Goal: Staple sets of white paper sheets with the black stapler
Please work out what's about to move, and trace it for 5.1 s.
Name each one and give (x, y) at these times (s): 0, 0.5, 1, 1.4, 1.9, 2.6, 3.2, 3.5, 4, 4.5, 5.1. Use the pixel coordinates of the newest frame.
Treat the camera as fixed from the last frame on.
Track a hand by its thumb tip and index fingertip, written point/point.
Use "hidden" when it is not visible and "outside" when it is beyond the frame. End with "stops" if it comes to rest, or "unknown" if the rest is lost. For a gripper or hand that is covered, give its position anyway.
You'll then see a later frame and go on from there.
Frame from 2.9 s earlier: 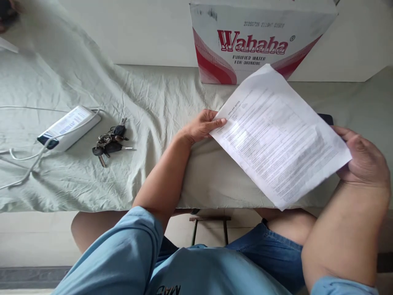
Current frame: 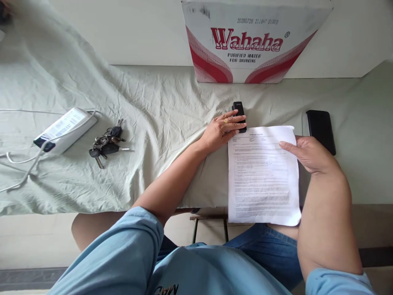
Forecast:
stack of white printed paper sheets: (264, 175) (258, 162) (259, 157) (257, 157) (257, 154) (259, 98) (276, 93) (272, 103) (267, 106) (259, 176) (263, 174)
black stapler: (239, 117) (239, 106) stops
left hand: (236, 131)/(246, 125) (217, 105)/(224, 127) (233, 118)/(224, 128) (235, 119)/(227, 128) (226, 110)/(221, 124) (209, 92)/(211, 95) (215, 109)/(212, 108) (217, 121)/(214, 117) (217, 109)/(210, 122) (235, 152)/(230, 151) (226, 131)/(229, 126)
right hand: (274, 144)/(276, 148) (276, 134)/(279, 132) (274, 128)/(284, 120) (273, 125)/(281, 118) (288, 116)/(302, 116) (285, 139)/(293, 128) (299, 138)/(311, 122) (286, 145)/(298, 131) (311, 135)/(306, 136) (272, 139)/(274, 140) (270, 138)/(280, 140)

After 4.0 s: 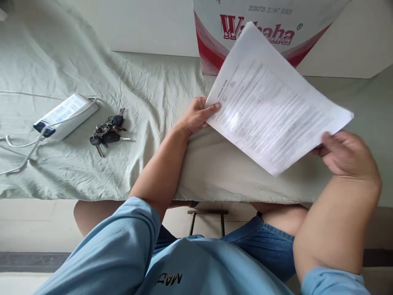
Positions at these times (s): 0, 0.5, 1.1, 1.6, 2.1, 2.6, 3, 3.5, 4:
stack of white printed paper sheets: (274, 102) (261, 173) (264, 172) (263, 172) (264, 170) (264, 180) (261, 153) (263, 150) (261, 147)
black stapler: (245, 100) (245, 100) (245, 100) (245, 100) (244, 110) (243, 113) (243, 113) hidden hidden
left hand: (223, 102)/(214, 116) (237, 147)/(232, 146) (230, 127)/(233, 121) (228, 126)/(234, 123) (230, 124)/(245, 120) (233, 116)/(238, 114) unknown
right hand: (317, 134)/(310, 135) (276, 136)/(278, 138) (274, 136)/(283, 139) (275, 138)/(282, 140) (280, 137)/(285, 139) (288, 148)/(293, 150) (287, 124)/(292, 125) (291, 119)/(303, 112) (290, 116)/(303, 112)

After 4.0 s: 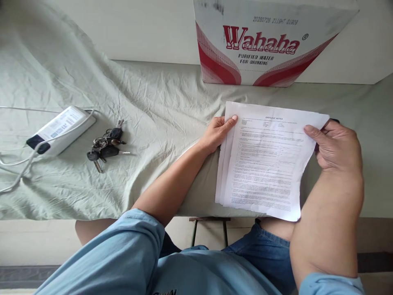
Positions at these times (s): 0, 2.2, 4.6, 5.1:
stack of white printed paper sheets: (266, 159) (284, 122) (267, 186) (268, 184)
left hand: (241, 113)/(240, 129) (224, 113)/(220, 110) (233, 140)/(236, 141) (231, 129)/(250, 122)
right hand: (296, 128)/(308, 122) (285, 149)/(291, 132) unknown

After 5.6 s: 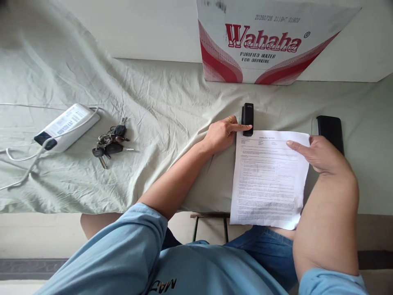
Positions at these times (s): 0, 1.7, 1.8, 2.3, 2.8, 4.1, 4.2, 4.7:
stack of white printed paper sheets: (269, 179) (262, 165) (262, 164) (261, 163) (256, 150) (291, 83) (284, 111) (285, 102)
black stapler: (247, 119) (250, 109) stops
left hand: (229, 129)/(249, 128) (244, 116)/(234, 133) (244, 115)/(233, 133) (241, 110)/(234, 131) (235, 110)/(230, 117) (215, 102)/(214, 101) (219, 110)/(217, 105) (230, 116)/(224, 116)
right hand: (280, 145)/(286, 148) (283, 138)/(292, 130) (285, 136)/(294, 127) (287, 133)/(296, 130) (278, 136)/(292, 121) (305, 142)/(321, 129) (295, 148)/(309, 131) (286, 146)/(295, 130)

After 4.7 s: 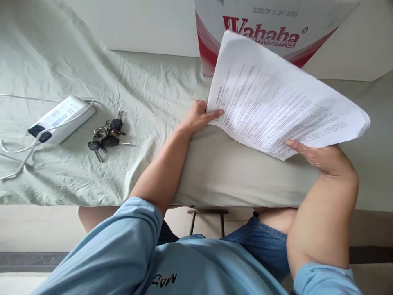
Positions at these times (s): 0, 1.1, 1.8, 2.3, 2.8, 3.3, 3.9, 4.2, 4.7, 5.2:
stack of white printed paper sheets: (281, 98) (258, 179) (262, 180) (261, 178) (260, 178) (259, 178) (262, 187) (256, 162) stops
black stapler: (246, 105) (246, 105) (246, 105) (246, 105) (245, 114) (245, 115) (244, 117) (245, 108) stops
left hand: (227, 112)/(221, 112) (236, 142)/(235, 137) (231, 134)/(232, 137) (229, 127)/(234, 126) (229, 127)/(240, 118) (230, 124)/(245, 123) (229, 127)/(246, 119) (238, 107)/(226, 124) (245, 116)/(223, 124) (235, 102)/(229, 125)
right hand: (282, 143)/(291, 127) (270, 135)/(275, 142) (273, 143)/(282, 148) (276, 142)/(283, 147) unknown

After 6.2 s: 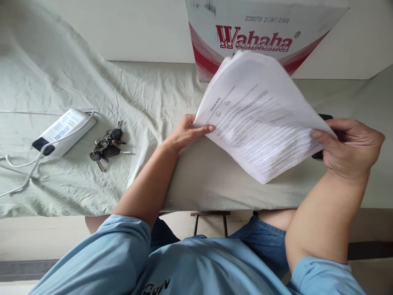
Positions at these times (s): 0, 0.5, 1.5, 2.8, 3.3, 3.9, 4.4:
stack of white printed paper sheets: (263, 116) (261, 97) (256, 127) (254, 184) (254, 184) (254, 182) (256, 185)
left hand: (216, 128)/(212, 128) (204, 132)/(201, 130) (206, 134)/(203, 138) (225, 153)/(225, 143) (221, 148)/(226, 145) (221, 149)/(228, 144) (224, 150)/(226, 146)
right hand: (305, 132)/(320, 126) (286, 142)/(291, 134) (274, 164)/(279, 158) (263, 141)/(264, 146) (265, 143)/(264, 146) (265, 142)/(265, 146) (268, 149)/(270, 150)

